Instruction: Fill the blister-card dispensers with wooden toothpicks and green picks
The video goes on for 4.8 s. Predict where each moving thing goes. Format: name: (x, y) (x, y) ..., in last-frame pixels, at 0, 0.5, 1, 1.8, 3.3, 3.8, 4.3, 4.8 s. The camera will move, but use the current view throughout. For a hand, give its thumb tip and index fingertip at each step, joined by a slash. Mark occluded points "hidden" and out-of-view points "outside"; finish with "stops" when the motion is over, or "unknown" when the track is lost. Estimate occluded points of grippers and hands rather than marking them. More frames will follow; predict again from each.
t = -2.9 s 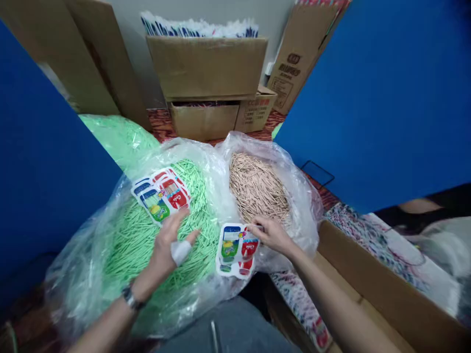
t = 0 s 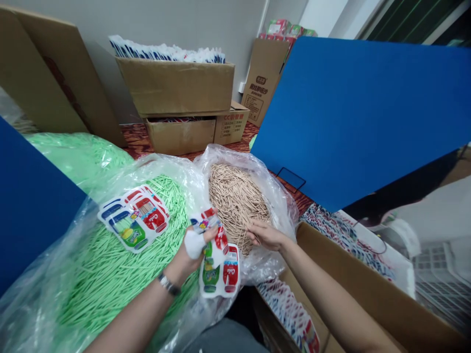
printed soda-can candy pouch: (211, 234) (217, 234) (205, 234) (200, 256) (179, 248) (155, 238) (151, 240) (152, 243)
bunch of tan toothpicks: (249, 232) (232, 248) hidden hidden hidden hidden hidden hidden
left hand: (220, 229)/(220, 215) (225, 225)/(226, 224) (218, 235)/(217, 228) (211, 259)/(211, 249) (177, 252)/(176, 257) (156, 250)/(146, 260) (153, 254)/(137, 267) (153, 256)/(141, 265)
right hand: (245, 225)/(249, 233) (232, 247)/(229, 249) unknown

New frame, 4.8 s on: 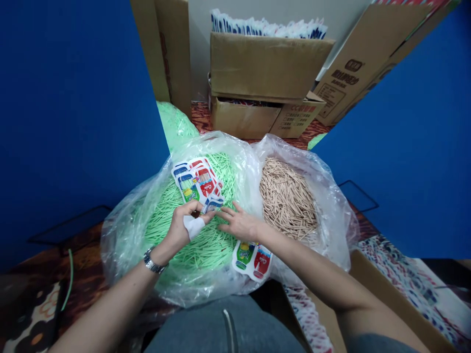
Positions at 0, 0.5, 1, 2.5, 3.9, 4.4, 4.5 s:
bunch of green picks: hidden hidden (226, 204) (225, 229) (233, 210) (250, 185) (245, 186)
left hand: (211, 215)/(201, 218) (211, 214)/(201, 218) (210, 209)/(198, 216) (207, 213)/(198, 221) (205, 215)/(197, 222) (215, 222)/(207, 227) (216, 222)/(209, 226)
right hand: (229, 231)/(221, 229) (222, 231)/(223, 229) (223, 210)/(220, 212) (226, 230)/(229, 229) (229, 203)/(226, 205) (245, 186)/(236, 189) (236, 190)/(229, 195)

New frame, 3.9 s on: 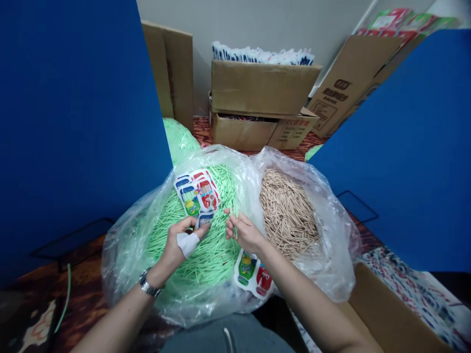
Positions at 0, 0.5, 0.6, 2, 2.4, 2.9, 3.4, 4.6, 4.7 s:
printed soda-can candy pouch: (205, 220) (216, 224) (217, 223) (202, 198) (199, 197) (206, 208) stops
printed soda-can candy pouch: (255, 274) (255, 274) (255, 274) (255, 274) (255, 274) (262, 264) (267, 257) (255, 256) (254, 255)
bunch of green picks: (235, 222) (250, 198) (246, 199) hidden hidden hidden hidden hidden hidden
left hand: (208, 227)/(200, 234) (218, 235)/(209, 239) (218, 234)/(211, 238) (202, 202)/(198, 201) (193, 198)/(180, 189) (195, 203)/(184, 190) (261, 276)/(257, 253) (256, 269)/(249, 266) (256, 272)/(251, 268)
right hand: (231, 214)/(227, 217) (246, 199)/(238, 202) (237, 202)/(231, 207) (244, 224)/(243, 215) (262, 260)/(269, 251) (267, 243)/(270, 250) (265, 255)/(262, 261) (306, 240)/(300, 237) (304, 239)/(300, 237)

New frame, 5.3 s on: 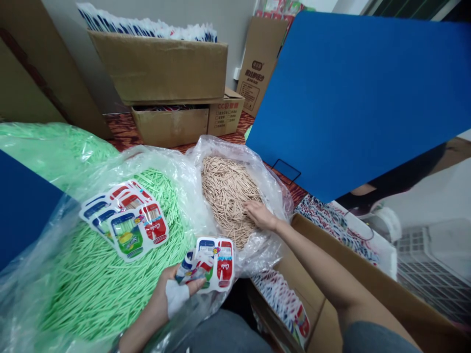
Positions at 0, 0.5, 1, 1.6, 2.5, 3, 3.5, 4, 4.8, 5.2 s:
printed soda-can candy pouch: (194, 270) (194, 272) (194, 252) (193, 249) (188, 235) (178, 249) (149, 238) (150, 239) (148, 240) (147, 244)
bunch of tan toothpicks: hidden (244, 209) (231, 209) (210, 220) hidden hidden hidden hidden hidden hidden
bunch of green picks: hidden hidden hidden hidden hidden hidden hidden hidden (179, 252) (182, 233)
left hand: (205, 280)/(202, 276) (205, 282)/(203, 276) (203, 256)/(201, 254) (197, 251)/(193, 260) (189, 246)/(185, 240) (174, 250)/(174, 250) (147, 256)/(131, 271) (147, 257)/(132, 271) (147, 258)/(131, 273) (149, 260)/(140, 272)
right hand: (247, 212)/(244, 212) (241, 203)/(241, 207) (232, 196)/(229, 198) (212, 213)/(206, 213) (202, 224)/(195, 213) (179, 245)/(179, 225) (166, 250)/(159, 236) (186, 273)/(187, 266) (177, 258)/(175, 259) (177, 230)/(177, 228)

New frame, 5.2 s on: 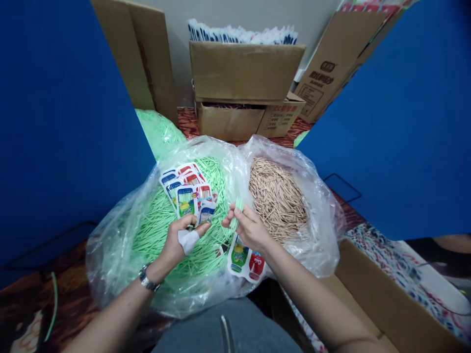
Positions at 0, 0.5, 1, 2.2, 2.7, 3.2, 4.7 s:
printed soda-can candy pouch: (206, 213) (216, 225) (216, 223) (198, 207) stops
printed soda-can candy pouch: (248, 260) (248, 260) (248, 260) (248, 260) (250, 250) (250, 251) (244, 246)
bunch of green picks: (237, 212) (242, 201) hidden hidden hidden hidden hidden
left hand: (208, 225)/(200, 231) (217, 231)/(211, 236) (216, 231)/(212, 235) (208, 236)/(209, 225) (207, 237)/(208, 226) (208, 237)/(208, 225) (248, 255)/(239, 257)
right hand: (235, 208)/(231, 207) (240, 199)/(232, 198) (237, 201)/(231, 193) (249, 249)/(253, 236) (254, 235)/(257, 231) (260, 226)/(259, 226) (248, 235)/(246, 240)

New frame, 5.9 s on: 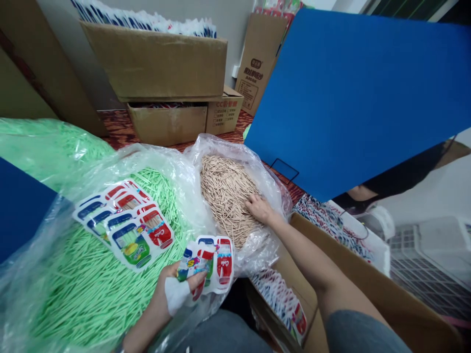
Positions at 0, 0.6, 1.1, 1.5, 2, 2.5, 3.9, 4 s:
printed soda-can candy pouch: (196, 268) (192, 268) (193, 269) (193, 270) (192, 271) (193, 271) (212, 255) (211, 252)
bunch of tan toothpicks: hidden hidden hidden hidden hidden (248, 207) (232, 219) (221, 229)
left hand: (203, 272)/(199, 274) (200, 274)/(197, 274) (200, 276)/(198, 276) (200, 278)/(198, 277) (201, 278)/(198, 278) (201, 279)/(198, 279) (218, 257)/(220, 250) (216, 256)/(218, 249)
right hand: (249, 206)/(248, 207) (245, 199)/(243, 204) (243, 196)/(242, 204) (234, 209)/(234, 209) (232, 211)/(234, 212) (243, 202)/(246, 207) (231, 209)/(227, 215) (222, 223)/(219, 227)

